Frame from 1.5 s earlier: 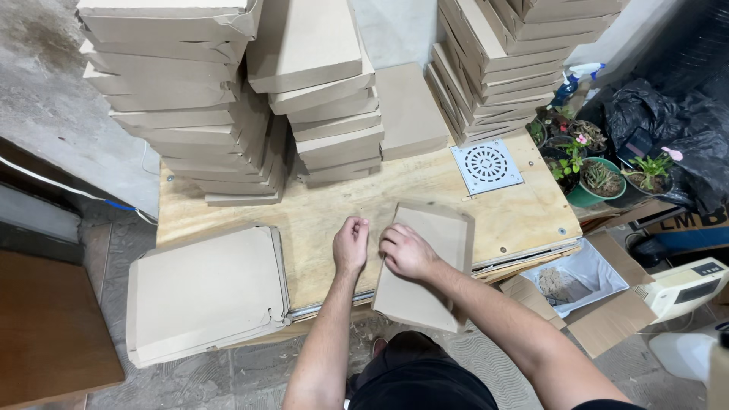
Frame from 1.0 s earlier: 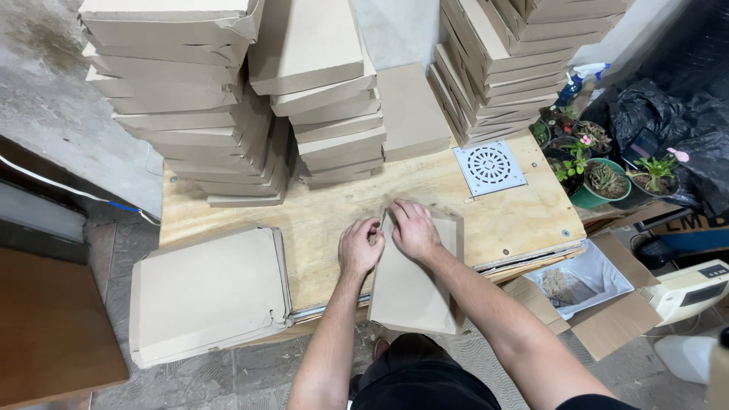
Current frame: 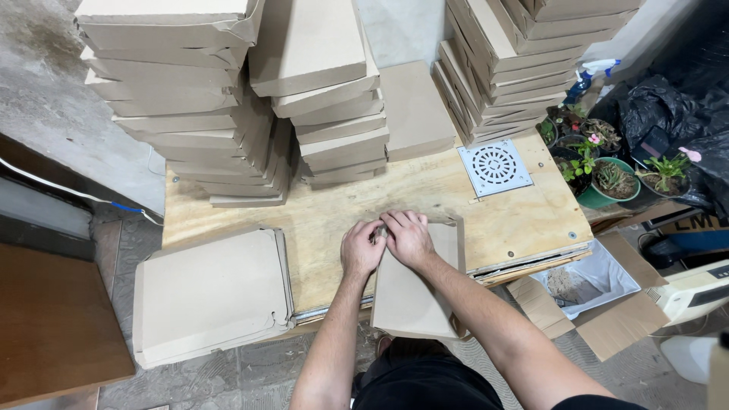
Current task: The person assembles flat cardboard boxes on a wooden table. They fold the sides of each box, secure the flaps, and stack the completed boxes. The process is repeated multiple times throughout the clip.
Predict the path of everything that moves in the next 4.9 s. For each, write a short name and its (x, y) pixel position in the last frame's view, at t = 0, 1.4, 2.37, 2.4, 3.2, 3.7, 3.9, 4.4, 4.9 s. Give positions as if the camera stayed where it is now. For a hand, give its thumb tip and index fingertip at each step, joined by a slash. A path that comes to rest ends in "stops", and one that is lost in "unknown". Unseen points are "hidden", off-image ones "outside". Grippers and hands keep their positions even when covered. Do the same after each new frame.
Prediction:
brown cardboard box half: (418, 277) (419, 275) (431, 234) (431, 233) (393, 221) (389, 233) (392, 226) (400, 236) (400, 240)
left hand: (380, 237)/(383, 223) (377, 237)/(378, 225) (377, 228)/(377, 221) (378, 226)/(377, 219) (356, 228)/(340, 213) (343, 237)/(331, 218) (344, 231)/(330, 210) (354, 239)/(344, 217) (368, 269)/(341, 222)
right hand: (390, 233)/(381, 216) (393, 230)/(386, 209) (452, 199)/(451, 191) (452, 196)/(449, 188) (416, 264)/(414, 234) (433, 216)/(442, 214) (440, 203)/(446, 192) (445, 226)/(439, 211) (443, 258)/(438, 215)

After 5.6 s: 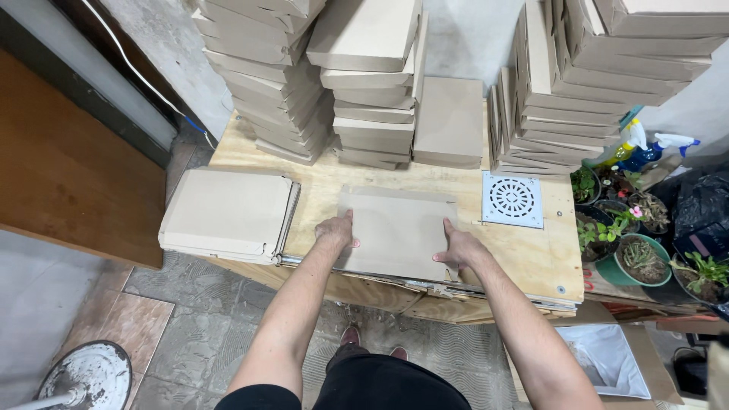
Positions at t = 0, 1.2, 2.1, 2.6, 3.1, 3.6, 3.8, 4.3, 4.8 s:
brown cardboard box half: (396, 233) (352, 210) (243, 218) (240, 218) (223, 214) stops
left hand: (353, 240)/(352, 212) (297, 207)/(285, 168) (189, 210)/(179, 194) (198, 214)/(178, 191) (286, 215)/(294, 199) (369, 243)/(373, 215) (382, 244)/(384, 211) (384, 245)/(390, 207) (385, 242)/(390, 203)
right hand: (431, 258)/(444, 222) (407, 221)/(414, 218) (276, 225)/(296, 225) (255, 227)/(289, 228) (308, 227)/(314, 228) (398, 217)/(403, 223) (434, 213)/(434, 218) (447, 167)/(447, 176) (449, 141)/(445, 155)

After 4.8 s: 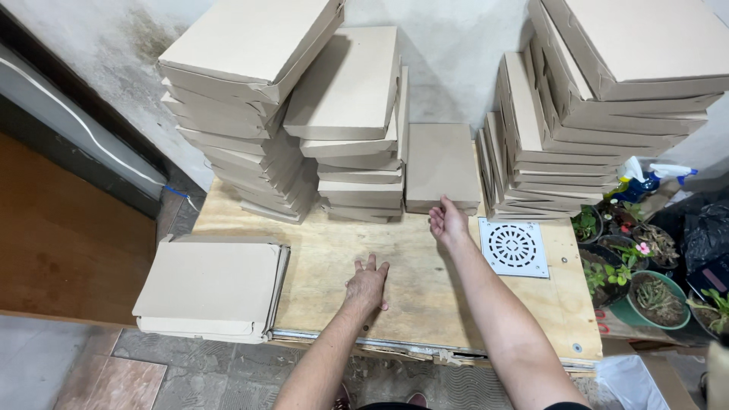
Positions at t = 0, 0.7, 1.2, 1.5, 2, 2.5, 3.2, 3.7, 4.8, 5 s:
brown cardboard box lid: (441, 164) (445, 197) (441, 245) (435, 251) (407, 275) (408, 282) (417, 265) (380, 257) (366, 301) (359, 317)
brown cardboard box base tray: hidden hidden hidden hidden hidden hidden (475, 281) (509, 281) (522, 280) (522, 280)
left hand: (385, 310)/(387, 265) (384, 307)/(382, 270) (413, 260)/(401, 245) (400, 266)/(395, 239) (371, 297)/(359, 270) (372, 289)/(372, 268) (387, 272)/(386, 248) (360, 268)/(362, 246) (376, 324)/(378, 316) (370, 297)/(371, 278)
right hand: (443, 193)/(440, 207) (449, 245)/(450, 251) (441, 301)/(446, 309) (465, 299)/(474, 300) (436, 290)/(457, 279) (434, 295)/(445, 291) (475, 305)/(458, 290) (499, 301)/(535, 307) (425, 287)/(422, 269) (410, 296)/(408, 281)

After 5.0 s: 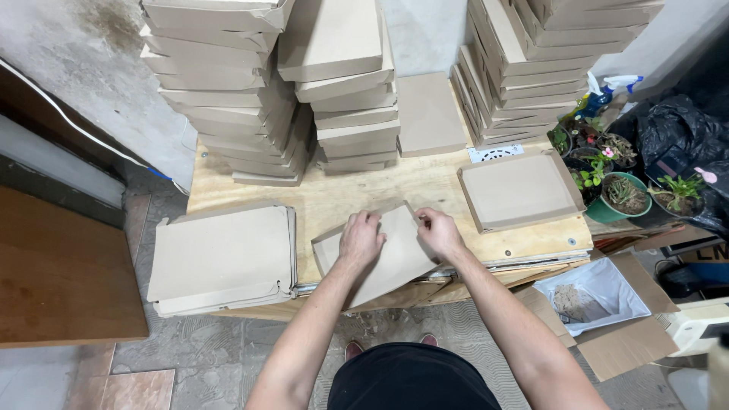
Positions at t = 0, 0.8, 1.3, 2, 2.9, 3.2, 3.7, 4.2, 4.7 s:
brown cardboard box lid: (378, 254) (371, 257) (369, 256) (372, 257) (403, 267) (404, 276) stops
left hand: (384, 235)/(380, 218) (398, 228)/(394, 202) (400, 227)/(398, 207) (396, 223)/(396, 204) (363, 221)/(368, 202) (383, 228)/(391, 212) (385, 227)/(395, 213) stops
right hand: (420, 227)/(416, 215) (398, 225)/(400, 202) (396, 227)/(400, 201) (412, 226)/(415, 200) (418, 217)/(420, 205) (408, 222)/(402, 208) (402, 226)/(398, 209) (403, 228)/(397, 210) (412, 225)/(410, 208)

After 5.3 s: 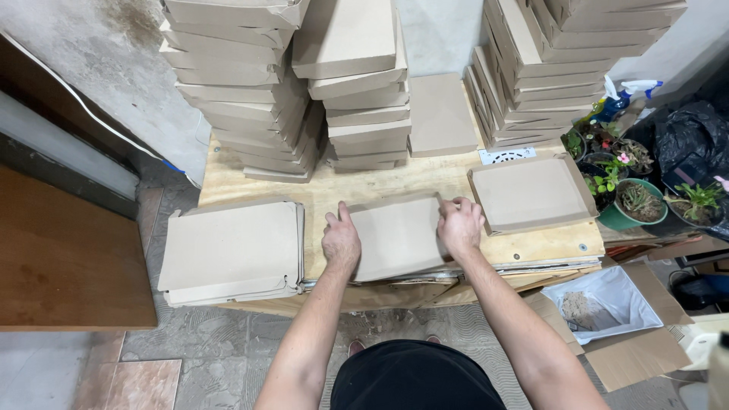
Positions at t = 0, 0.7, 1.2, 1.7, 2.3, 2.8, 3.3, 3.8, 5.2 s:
brown cardboard box lid: (395, 238) (385, 254) (383, 256) (382, 258) (380, 257) (380, 255) (380, 255) (384, 257) (391, 262)
left hand: (345, 233)/(341, 207) (398, 229)/(407, 208) (405, 225)/(413, 209) (415, 236)/(416, 214) (412, 233)/(414, 211) (415, 233)/(414, 213) (415, 231)/(417, 214) (407, 228)/(415, 213) (364, 213)/(364, 195)
right hand: (442, 220)/(442, 207) (429, 229)/(428, 206) (421, 230)/(422, 206) (421, 233)/(421, 209) (420, 231)/(420, 209) (421, 229)/(422, 208) (421, 227)/(422, 207) (423, 210)/(422, 210) (430, 217)/(429, 215)

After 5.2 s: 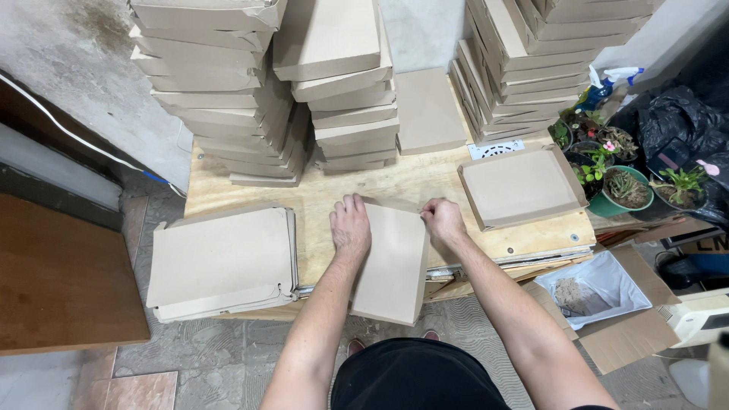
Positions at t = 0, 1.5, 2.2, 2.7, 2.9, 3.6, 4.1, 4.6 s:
brown cardboard box lid: (386, 262) (395, 282) (404, 252) (394, 214) (392, 203) (379, 210) (377, 227) (378, 228)
left hand: (356, 213)/(355, 195) (390, 224)/(400, 216) (366, 205)/(365, 200) (330, 193)/(329, 189) (322, 190)/(325, 187) (334, 231)/(333, 209) (330, 254)/(332, 225) (336, 261)/(355, 213)
right hand: (423, 214)/(422, 212) (402, 212)/(407, 215) (422, 211)/(429, 211) (455, 187)/(450, 179) (457, 171)/(452, 163) (461, 230)/(446, 214) (423, 245)/(425, 226) (415, 255)/(404, 208)

